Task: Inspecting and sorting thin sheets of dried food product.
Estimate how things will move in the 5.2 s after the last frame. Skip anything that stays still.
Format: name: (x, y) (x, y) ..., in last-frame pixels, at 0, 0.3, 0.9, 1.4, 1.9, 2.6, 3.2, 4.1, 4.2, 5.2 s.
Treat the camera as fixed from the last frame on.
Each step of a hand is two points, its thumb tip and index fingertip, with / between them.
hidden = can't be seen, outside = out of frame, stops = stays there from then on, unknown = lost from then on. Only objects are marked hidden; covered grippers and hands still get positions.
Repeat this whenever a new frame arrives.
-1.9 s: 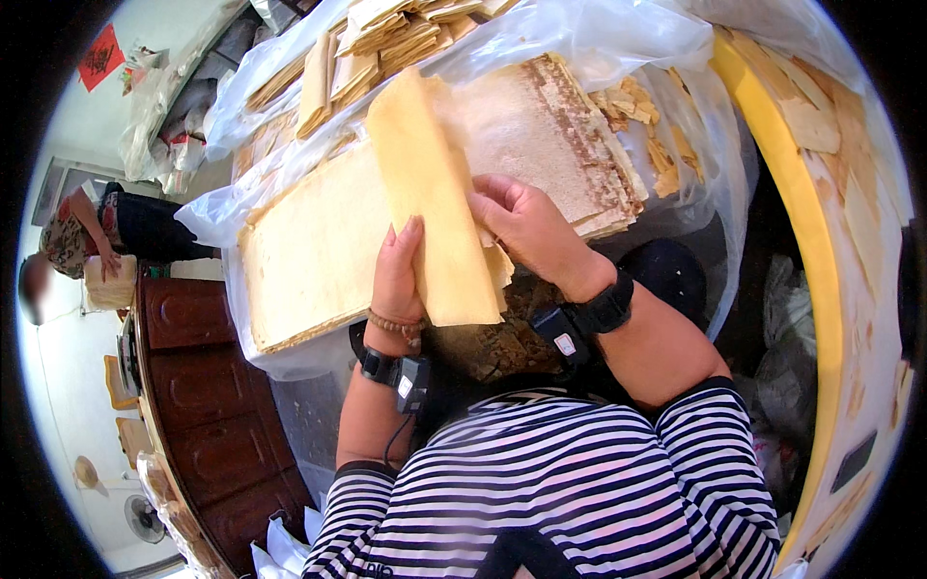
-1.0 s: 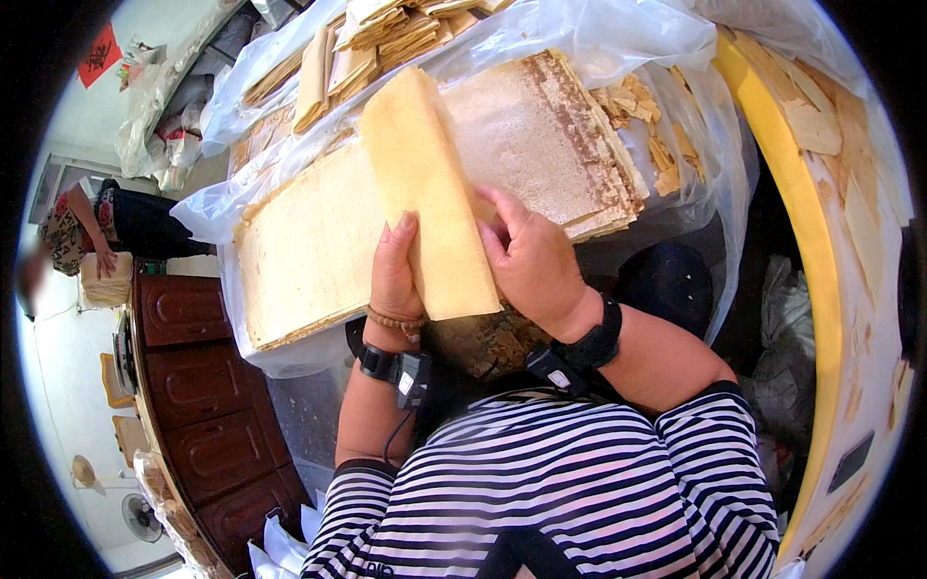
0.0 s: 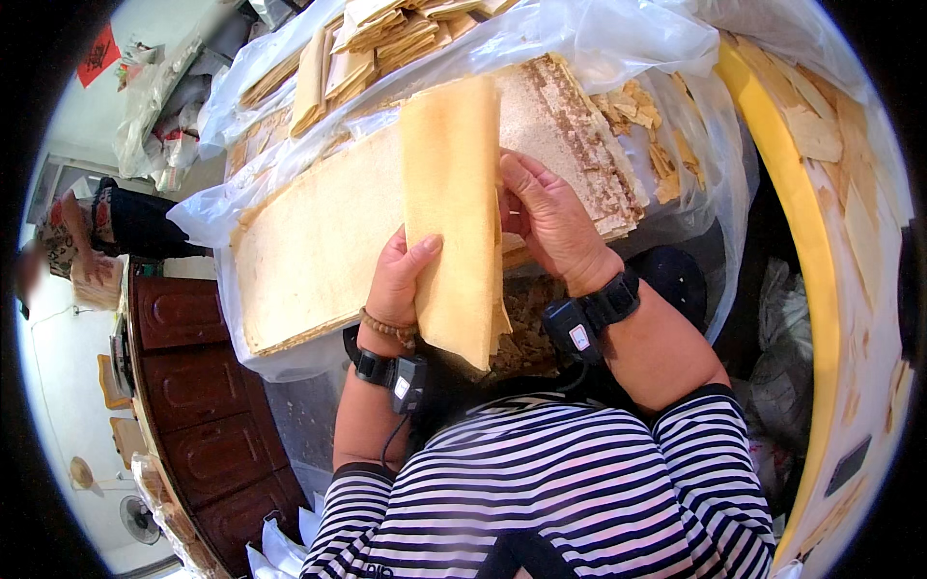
folded yellow dried sheet: (453, 217) (492, 215) (492, 206) (474, 216) (462, 206) (476, 191) (335, 75) (311, 79) stops
long yellow dried sheet: (350, 229) (350, 229) (350, 229) (350, 229) (350, 229) (350, 229) (350, 229) (428, 201) (423, 196) (164, 372)
left hand: (433, 238)/(442, 215) (464, 234)/(473, 221) (475, 229)/(486, 199) (460, 234)/(465, 215) (456, 229)/(454, 205) (433, 282)/(426, 227) (307, 97)/(301, 103) (504, 223)/(505, 199) (488, 213)/(490, 192) (434, 250)/(388, 222)
right hand: (506, 157)/(475, 158) (533, 158)/(496, 160) (546, 152)/(510, 146) (510, 172)/(501, 157) (519, 175)/(507, 158) (554, 128)/(526, 131) (479, 236)/(464, 214) (660, 149)/(625, 152) (650, 153)/(614, 159) (132, 171)/(180, 146)

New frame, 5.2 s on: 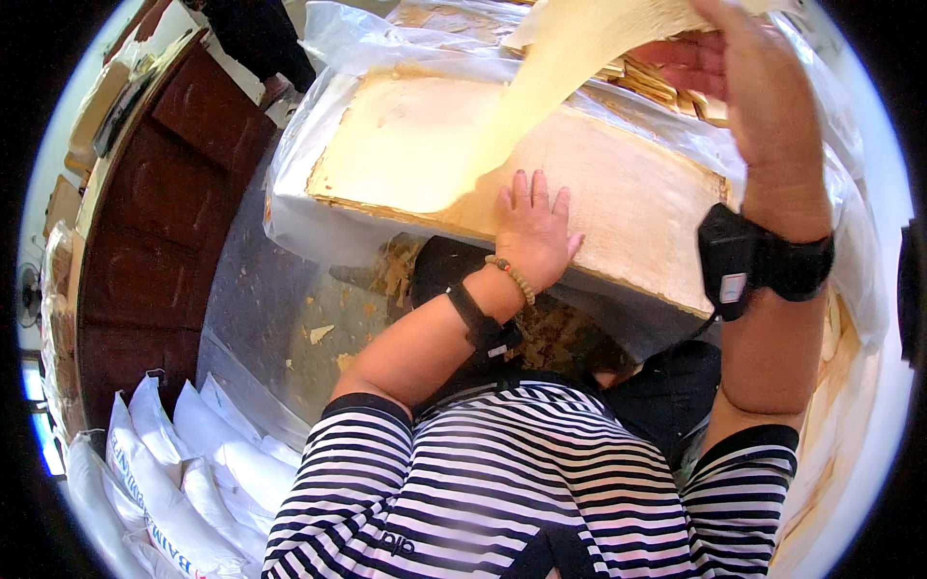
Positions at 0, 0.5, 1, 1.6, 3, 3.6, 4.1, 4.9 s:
long yellow dried sheet: (533, 87) (638, 107) (675, 118) (622, 245) (587, 190) (531, 184) (531, 184) (590, 182)
small rectangular dried sheet piece: hidden hidden hidden hidden (799, 314) (551, 168) (557, 155) (561, 154)
left hand: (576, 230)/(559, 181) (446, 125)/(449, 124) (397, 113)/(434, 131) (430, 232)/(432, 241) (453, 194)/(460, 181) (535, 169)/(512, 137) (565, 223)/(562, 188) (568, 240)/(567, 188)

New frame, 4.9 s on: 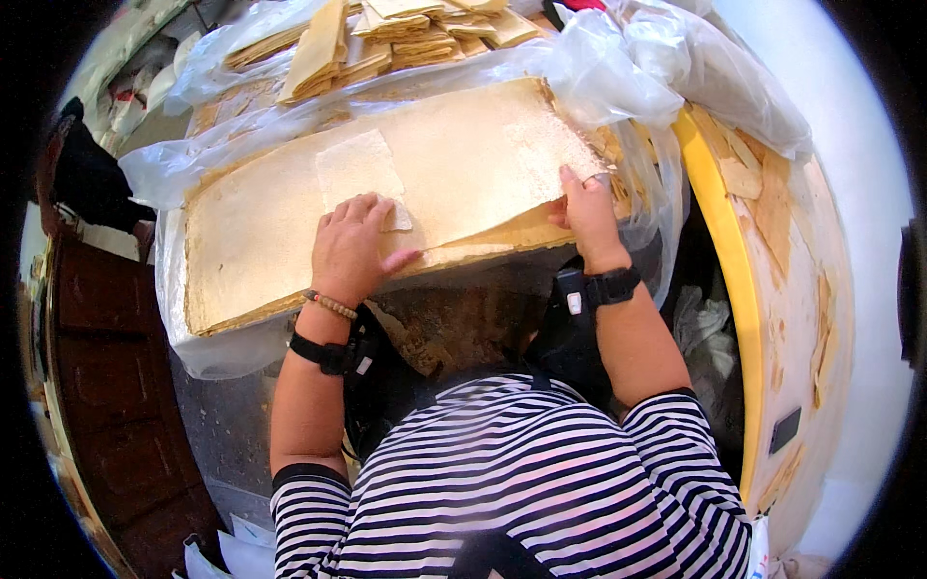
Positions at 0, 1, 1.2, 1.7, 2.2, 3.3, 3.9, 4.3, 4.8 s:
long yellow dried sheet: (413, 177) (351, 200) (346, 202) (386, 210) (455, 240) (464, 185) (484, 222) (486, 208) (482, 207)
left hand: (411, 246)/(384, 200) (285, 221)/(269, 197) (270, 227)/(240, 205) (307, 310)/(325, 318) (329, 314)/(338, 262) (412, 198)/(386, 162) (405, 251)/(407, 239) (406, 195)/(388, 200) (484, 253)/(474, 189)
right hand: (559, 163)/(556, 189) (419, 156)/(448, 142) (412, 178)/(416, 169) (444, 270)/(427, 204) (528, 269)/(508, 256) (506, 247)/(502, 201) (566, 221)/(563, 223) (556, 195)/(570, 203) (490, 253)/(495, 195)

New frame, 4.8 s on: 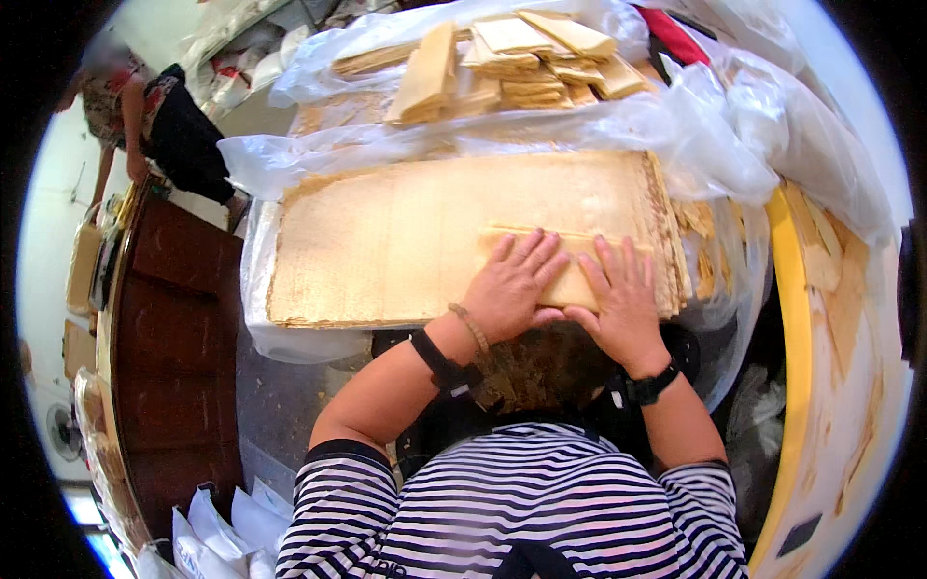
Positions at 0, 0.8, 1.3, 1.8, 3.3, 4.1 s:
long yellow dried sheet: (568, 268) (431, 60) (424, 71) stops
long yellow dried sheet: (449, 232) (449, 232) (449, 232) (449, 232) (552, 238) (481, 251)
left hand: (562, 309)/(563, 245) (450, 78)/(444, 68) (543, 214)/(552, 189) (606, 308)/(614, 274) (610, 271)/(609, 265) (568, 330)/(577, 311)
right hand: (569, 310)/(583, 254) (654, 294)/(666, 258) (711, 305)/(705, 283) (670, 334)/(657, 312) (615, 320)/(630, 285) (602, 235)/(587, 248)

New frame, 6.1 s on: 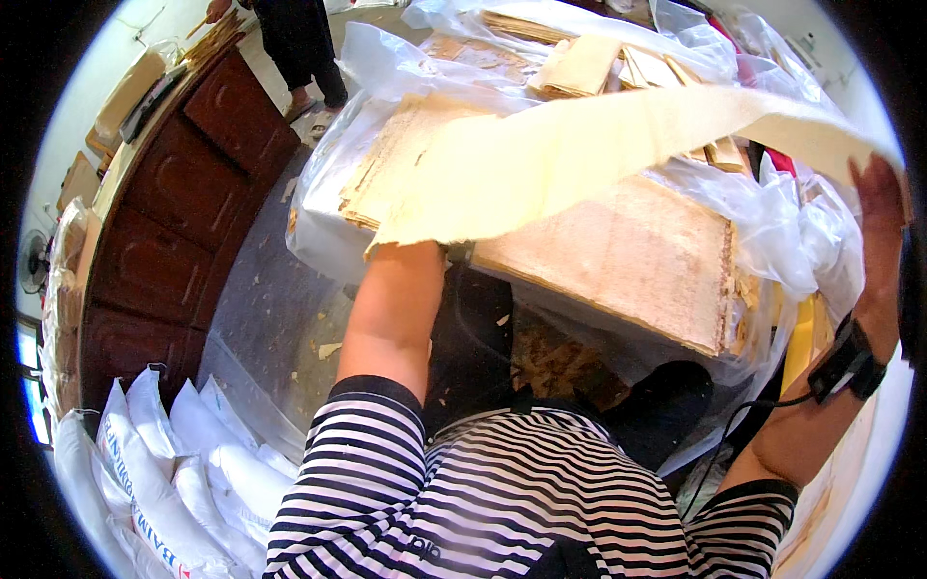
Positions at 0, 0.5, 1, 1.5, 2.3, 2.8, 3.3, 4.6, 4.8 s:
long yellow dried sheet: (608, 145) (553, 227) (555, 224) (562, 220) (549, 222) (546, 225) (562, 230) (586, 234) (608, 240)
left hand: (448, 135)/(466, 138) (361, 172)/(382, 184) (411, 152)/(401, 163) (418, 141)/(416, 132) (383, 208)/(389, 205) (383, 222)/(391, 214) (332, 200)/(328, 198) (358, 217)/(363, 216) (365, 186)/(354, 174)

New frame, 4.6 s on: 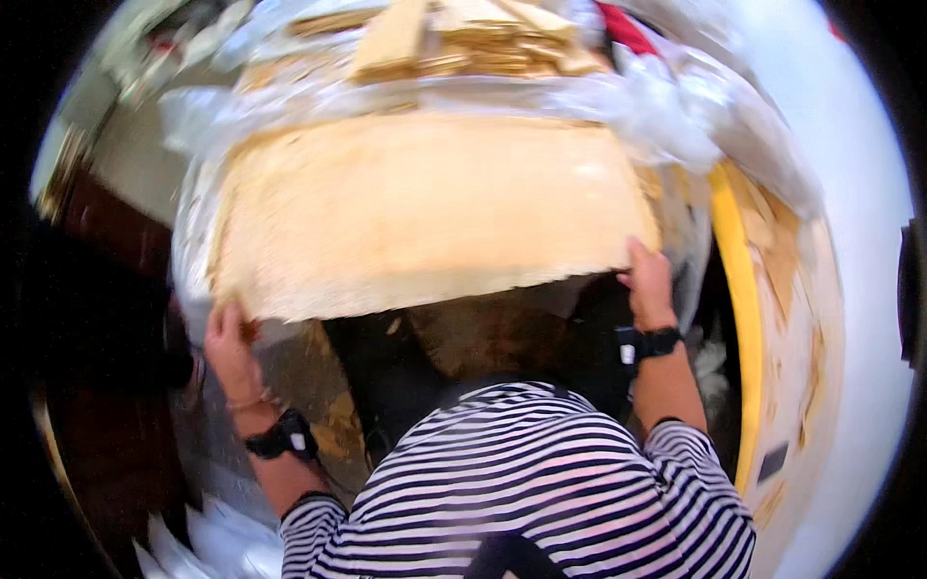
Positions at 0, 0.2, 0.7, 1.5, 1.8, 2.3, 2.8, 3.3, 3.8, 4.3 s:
long yellow dried sheet: (435, 214) (470, 204) (326, 206) (326, 206) (326, 206) (326, 206) (326, 206) (326, 206) (326, 206) (335, 226)
ragged golden dried sheet piece: hidden (793, 267) (794, 258) (829, 251) (732, 200) (484, 229) (518, 218) (424, 195) stops
left hand: (231, 296)/(237, 292) (230, 259)/(218, 251) (245, 272)/(226, 257) (311, 268)/(303, 243) (414, 242)/(415, 224) (347, 245)/(372, 229) (476, 269)/(493, 210) (411, 219)/(426, 208) (338, 285)/(358, 292) (267, 270)/(280, 282)
right hand: (631, 236)/(622, 243) (616, 250)/(603, 252) (770, 292)/(780, 275) (839, 288)/(838, 283) (809, 256)/(799, 239) (589, 204)/(571, 199) (625, 173)/(596, 162) (475, 235)/(463, 202) (479, 229)/(469, 196) (452, 237)/(441, 208)

